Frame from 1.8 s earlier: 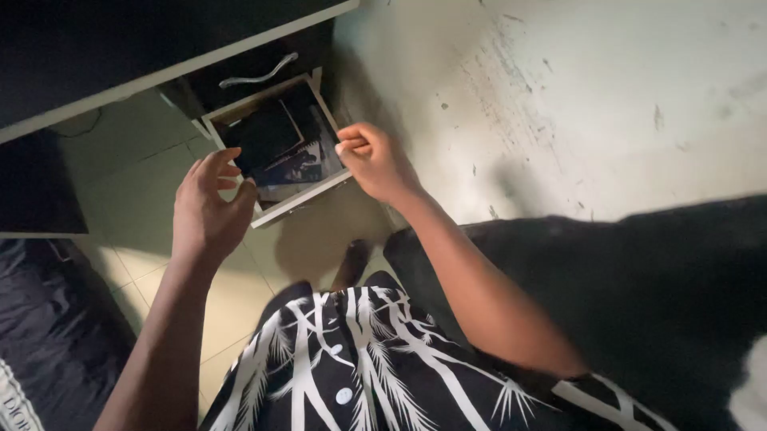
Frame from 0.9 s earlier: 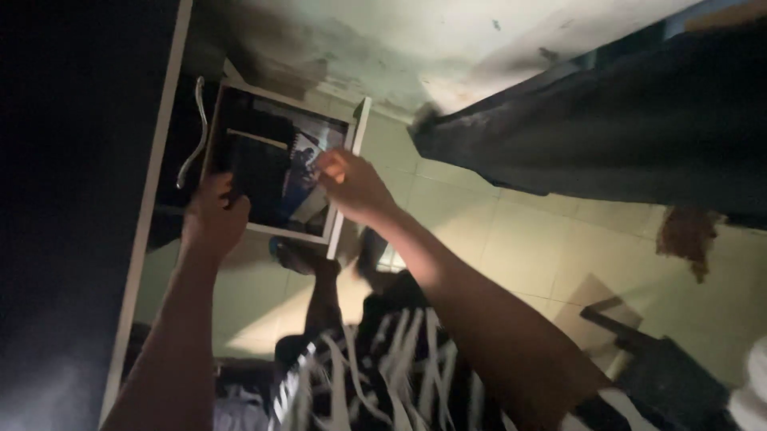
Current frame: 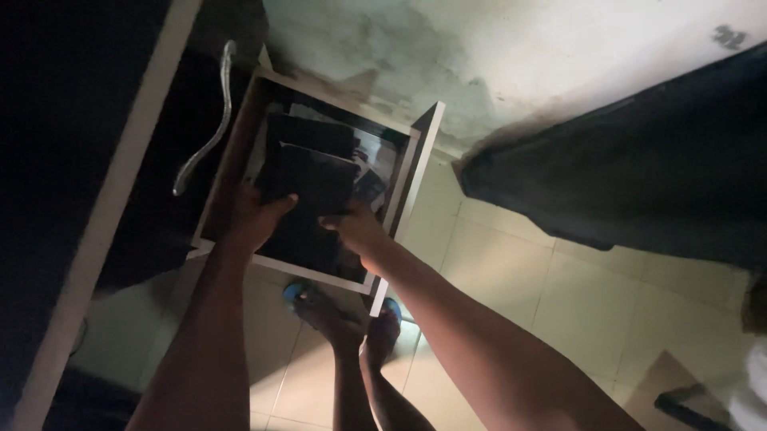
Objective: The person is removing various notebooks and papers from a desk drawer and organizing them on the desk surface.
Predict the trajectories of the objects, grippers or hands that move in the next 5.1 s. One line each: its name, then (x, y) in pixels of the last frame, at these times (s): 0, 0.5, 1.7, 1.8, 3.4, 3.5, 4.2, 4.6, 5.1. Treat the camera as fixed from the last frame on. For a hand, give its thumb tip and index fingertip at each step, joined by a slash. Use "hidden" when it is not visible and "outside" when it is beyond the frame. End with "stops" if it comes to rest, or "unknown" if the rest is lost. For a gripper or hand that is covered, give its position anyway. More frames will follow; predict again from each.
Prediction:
thick black notebook with cream pages: (306, 210) (294, 203) outside outside outside outside outside outside outside
yellow and red spiral notebook: hidden hidden outside outside (252, 240) (251, 237) outside outside outside
left hand: (295, 202)/(256, 183) (285, 208)/(254, 205) outside outside (295, 208)/(264, 199) (296, 214)/(278, 209) outside outside outside
right hand: (322, 222)/(326, 209) (319, 200)/(320, 209) unknown

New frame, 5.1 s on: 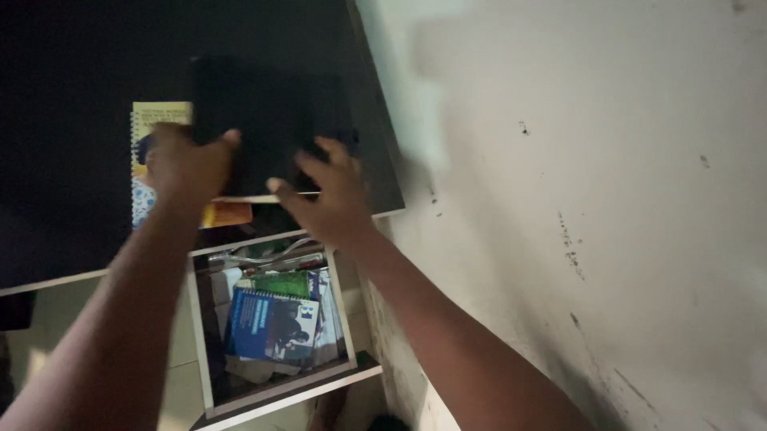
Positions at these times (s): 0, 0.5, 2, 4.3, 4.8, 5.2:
thick black notebook with cream pages: (246, 129) (189, 135) (310, 119) hidden hidden hidden
thin black notebook: (326, 129) (294, 106) (312, 87) hidden hidden hidden
yellow and red spiral notebook: (168, 162) (148, 165) hidden hidden hidden hidden
stack of papers topped by a blue spiral notebook: (276, 318) (276, 318) (276, 318) (285, 280) (274, 296) (272, 294)
left hand: (237, 140)/(186, 138) (175, 146)/(61, 135) (309, 150)/(252, 74) (301, 275)/(294, 232) (288, 300)/(277, 250) (280, 306)/(259, 254)
right hand: (277, 187)/(302, 155) (291, 141)/(368, 108) (309, 140)/(362, 99) unknown

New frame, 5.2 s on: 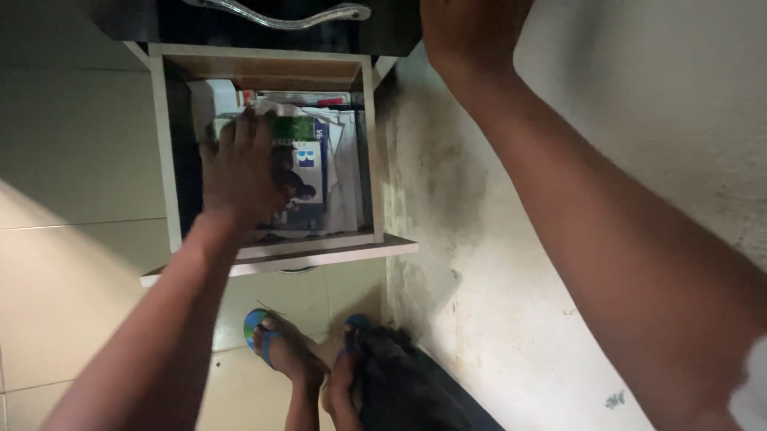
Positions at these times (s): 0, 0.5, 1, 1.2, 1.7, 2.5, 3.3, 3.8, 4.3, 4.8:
stack of papers topped by a blue spiral notebook: (283, 174) (270, 167) (249, 172) (256, 168) (269, 170) (272, 164) (261, 159) (257, 159) (345, 124) (222, 128)
left hand: (291, 190)/(264, 115) (269, 210)/(254, 209) (304, 205)/(250, 180) (288, 200)/(239, 174) (303, 202)/(245, 180) (307, 209)/(246, 179) (288, 194)/(240, 175) (285, 206)/(271, 190) (274, 211)/(266, 217) (220, 208)/(189, 178)

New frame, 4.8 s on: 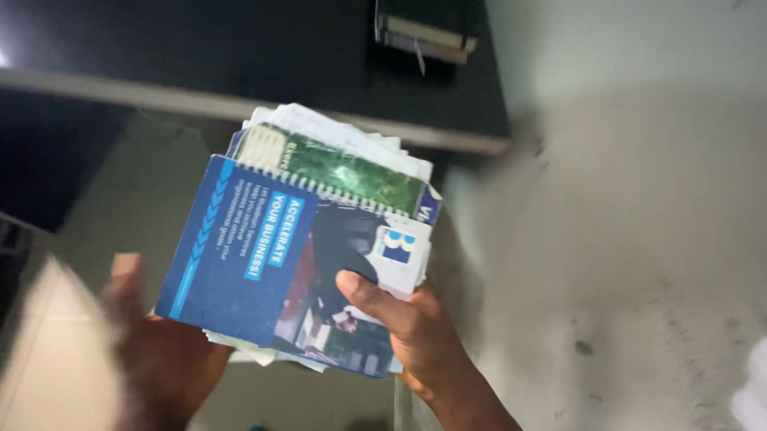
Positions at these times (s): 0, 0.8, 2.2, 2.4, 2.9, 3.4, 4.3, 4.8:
stack of papers topped by a blue spiral notebook: (300, 245) hidden hidden hidden (316, 32) (316, 32) hidden hidden
stack of exercise books with purple space cover: (358, 260) (358, 260) (363, 212) (318, 230) (172, 143) outside hidden hidden
white folded paper: (277, 241) (277, 241) (277, 241) (277, 241) (277, 241) (277, 241) (297, 224) (341, 212)
black wristwatch: hidden hidden hidden hidden hidden hidden (266, 246) (285, 214)
right hand: (349, 281)/(343, 245) (330, 100)/(364, 32) (370, 275)/(371, 257) (372, 266)/(375, 252) (354, 269)/(359, 255) (339, 268)/(346, 260) (359, 270)/(366, 261) (360, 263)/(368, 256)

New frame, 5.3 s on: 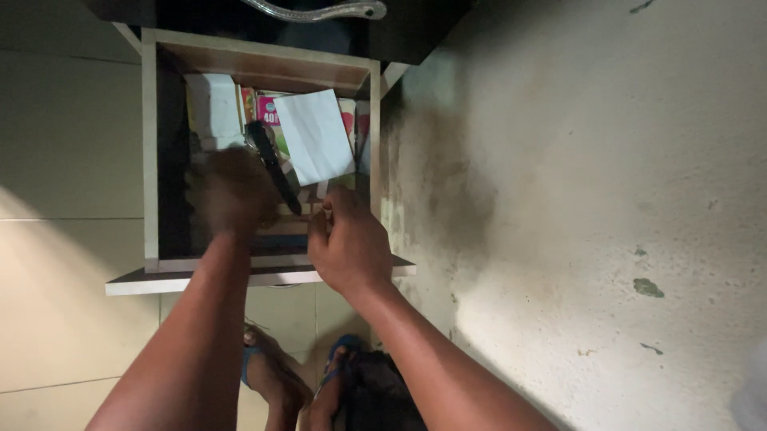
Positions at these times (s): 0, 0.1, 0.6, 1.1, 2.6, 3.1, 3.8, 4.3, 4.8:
stack of exercise books with watermelon cover: (309, 174) (309, 174) (309, 174) (309, 174) (309, 174) (310, 148) (310, 129) (322, 125) (217, 110)
white folded paper: (315, 136) (315, 136) (315, 136) (315, 136) (315, 136) (315, 136) (320, 115) (317, 163) (243, 166)
black wristwatch: (273, 165) (273, 165) (236, 154) (262, 183) (180, 162) stops
small brown envelope: hidden hidden hidden hidden (303, 182) (286, 172) (286, 172) (288, 186) (290, 198)
left hand: (264, 167)/(246, 158) (270, 167)/(250, 156) (250, 163)/(246, 157) (256, 163)/(267, 159) (302, 153)/(253, 120) (313, 127)/(286, 72) (294, 132)/(297, 68) (290, 166)/(297, 143) (186, 185)/(187, 148)
right hand: (317, 217)/(328, 209) (317, 216)/(328, 209) (316, 216)/(324, 210) (320, 216)/(326, 213) (318, 217)/(326, 205) (312, 206)/(320, 193) (312, 200)/(318, 197) (308, 195)/(322, 185) (296, 195)/(350, 130)

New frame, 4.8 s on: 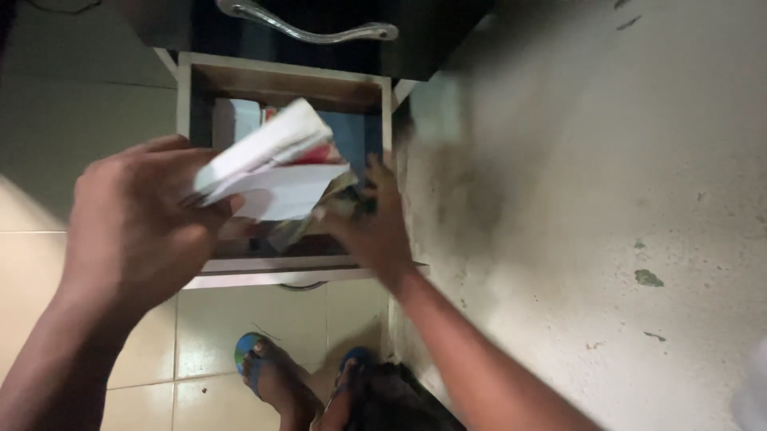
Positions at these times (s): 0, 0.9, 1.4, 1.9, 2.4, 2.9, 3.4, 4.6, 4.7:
stack of exercise books with watermelon cover: (270, 150) outside hidden hidden hidden hidden hidden hidden hidden
white folded paper: (276, 192) (26, 206) hidden hidden hidden hidden hidden hidden hidden
small brown envelope: (314, 218) hidden hidden (257, 211) stops
green and white booklet with loose cards: (237, 126) (237, 126) (237, 126) (237, 126) (237, 126) (237, 126) (168, 176) (235, 179) (237, 180)
left hand: (225, 211)/(226, 176) outside unknown
right hand: (322, 216)/(371, 153) (214, 272)/(221, 197) outside (168, 306)/(210, 274) (134, 307)/(195, 272) (158, 290)/(204, 256) (214, 245)/(224, 246) stops

